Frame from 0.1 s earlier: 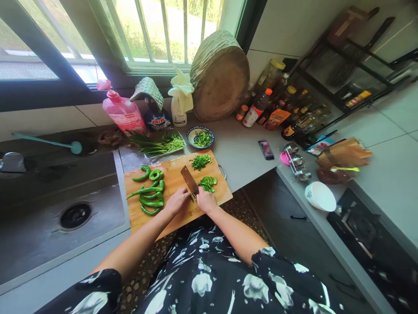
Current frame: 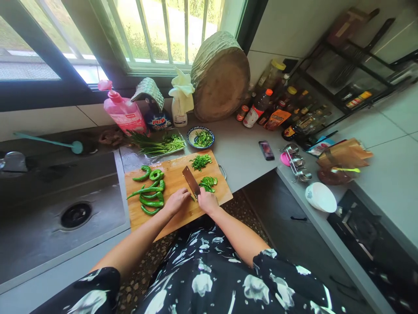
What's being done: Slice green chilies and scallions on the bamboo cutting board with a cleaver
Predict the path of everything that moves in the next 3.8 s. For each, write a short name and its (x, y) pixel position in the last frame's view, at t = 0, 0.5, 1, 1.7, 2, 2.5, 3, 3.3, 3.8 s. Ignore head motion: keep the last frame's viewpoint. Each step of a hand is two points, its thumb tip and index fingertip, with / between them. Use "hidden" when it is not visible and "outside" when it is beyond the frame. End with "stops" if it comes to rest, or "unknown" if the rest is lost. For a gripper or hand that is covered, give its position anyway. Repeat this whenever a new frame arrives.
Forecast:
cleaver: (191, 181) (188, 185) (189, 187) (188, 184) (198, 176) (209, 176) (207, 178) (217, 178) (219, 183)
left hand: (188, 196)/(191, 198) (185, 199)/(189, 197) (185, 200)/(190, 197) (186, 199)/(190, 198) (191, 197)/(194, 196) (186, 195)/(185, 192) (183, 192)/(181, 190) (200, 201)/(191, 190) (202, 199)/(195, 183)
right hand: (199, 196)/(201, 192) (198, 200)/(199, 197) (199, 202)/(201, 198) (198, 197)/(200, 194) (206, 191)/(207, 187) (222, 187)/(220, 186) (225, 186)/(225, 187) (231, 189)/(231, 191) (228, 194)/(228, 198)

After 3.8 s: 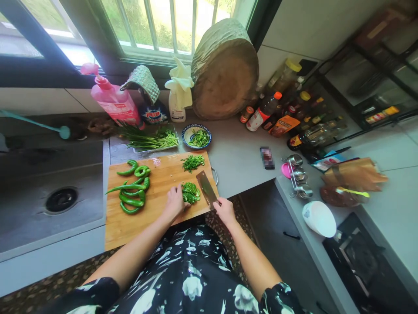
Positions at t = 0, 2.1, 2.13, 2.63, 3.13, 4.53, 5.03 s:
cleaver: (207, 189) (212, 132) (213, 132) (217, 137) (217, 150) (201, 196) (208, 191)
pile of sliced green chili: (191, 193) (201, 133) (202, 133) (199, 138) stops
green chili stub with stem: (175, 194) (175, 194) (175, 194) (175, 194) (175, 194) hidden (181, 161)
left hand: (187, 203)/(182, 185) (204, 135)/(200, 130) (205, 135)/(200, 130) (196, 146)/(191, 147) (197, 143)/(195, 146) (178, 193)/(177, 191) (186, 168)/(185, 169)
right hand: (215, 203)/(214, 207) (215, 143)/(213, 145) (215, 142)/(213, 145) (220, 147)/(219, 149) (222, 160)/(221, 164) (211, 207)/(209, 212) (217, 201)/(215, 204)

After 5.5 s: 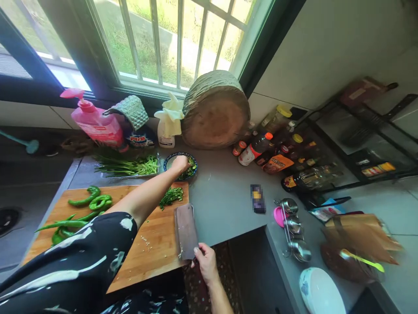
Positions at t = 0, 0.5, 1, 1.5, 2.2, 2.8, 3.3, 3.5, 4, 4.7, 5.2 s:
cleaver: (186, 231) (172, 226) (132, 235) (143, 232) (148, 234) (148, 228) stops
pair of green chilies: (61, 236) (61, 236) (68, 257) (125, 248) (126, 230) (125, 241) (124, 246) (129, 243) (102, 260) stops
curved green chili: (71, 233) (71, 233) (71, 233) (71, 233) (71, 233) (71, 233) (71, 233) (71, 233) (106, 230) (119, 239) (104, 242)
long green chili: (64, 224) (64, 224) (64, 224) (64, 224) (64, 224) (64, 224) (64, 224) (64, 224) (64, 224) (64, 224) (93, 216)
left hand: (191, 164)/(188, 163) (78, 212)/(76, 213) (68, 261)/(73, 250) (116, 258)/(125, 246) (130, 238)/(136, 233) (94, 230)/(106, 220) (122, 233)/(126, 232) (130, 243)/(139, 235) (109, 233)/(114, 229) (122, 236)/(127, 233) (87, 224)/(90, 217)
right hand: (196, 247)/(192, 252) (179, 249)/(179, 244) (131, 264)/(135, 259) (152, 258)/(151, 251) (158, 256)/(157, 252) (155, 253)/(155, 246) stops

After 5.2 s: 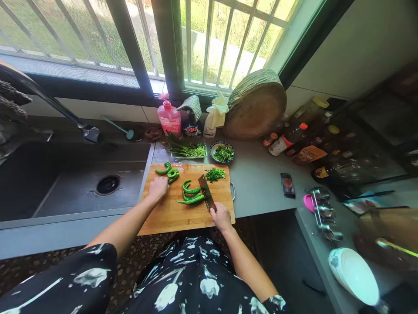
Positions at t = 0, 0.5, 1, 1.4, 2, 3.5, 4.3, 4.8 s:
cleaver: (207, 193) (207, 192) (207, 192) (207, 192) (206, 193) (193, 188) stops
long green chili: (171, 181) (194, 196) (189, 196) (189, 196) (189, 196) (190, 195) (188, 197) (188, 198)
curled green chili: (173, 174) (173, 174) (176, 176) (191, 184) (190, 187) (188, 187) stops
hooked green chili: (165, 170) (165, 170) (165, 170) (165, 170) (168, 166) (177, 183) stops
left hand: (168, 185)/(168, 182) (190, 198)/(192, 197) (176, 181)/(177, 180) (191, 181)/(192, 180) (172, 170)/(169, 169) (184, 201)/(187, 188) (182, 199)/(188, 190) (181, 198)/(189, 190)
right hand: (213, 209)/(211, 206) (213, 208)/(212, 206) (213, 208)/(212, 206) (213, 208)/(212, 206) (213, 208)/(212, 207) (200, 205)/(200, 202) stops

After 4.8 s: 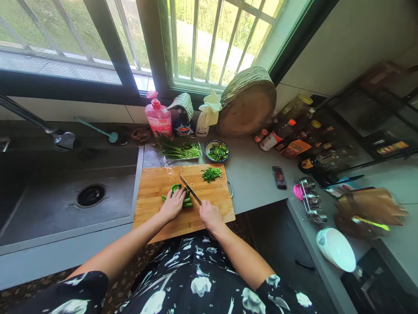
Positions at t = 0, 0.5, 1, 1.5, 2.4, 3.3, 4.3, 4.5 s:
right hand: (201, 207)/(203, 206) (200, 208)/(200, 207) (196, 203)/(196, 202) (199, 204)/(200, 203) (199, 204)/(194, 191) (203, 210)/(196, 196) stops

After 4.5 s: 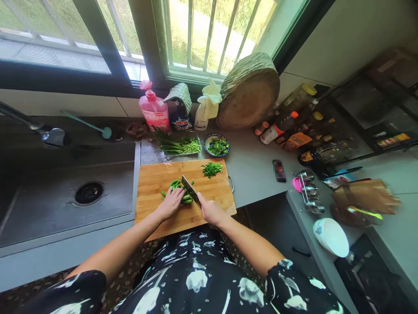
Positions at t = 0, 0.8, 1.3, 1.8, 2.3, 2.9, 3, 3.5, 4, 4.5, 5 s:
cleaver: (191, 190) (187, 185) (190, 190) (188, 186) (188, 189) (188, 185) (188, 185) (189, 189) (187, 187) (187, 189) (185, 184)
left hand: (180, 201)/(186, 193) (181, 201)/(186, 193) (181, 202)/(186, 193) (182, 202)/(186, 193) (182, 202)/(186, 194) (183, 206)/(188, 199) stops
right hand: (203, 210)/(198, 193) (198, 212)/(195, 193) (200, 210)/(199, 192) (198, 208)/(197, 189) (197, 212)/(196, 192) (196, 205)/(197, 188) (196, 205)/(198, 188) (197, 212)/(199, 193) (194, 212)/(194, 193) (194, 213)/(196, 193) (192, 209)/(192, 190)

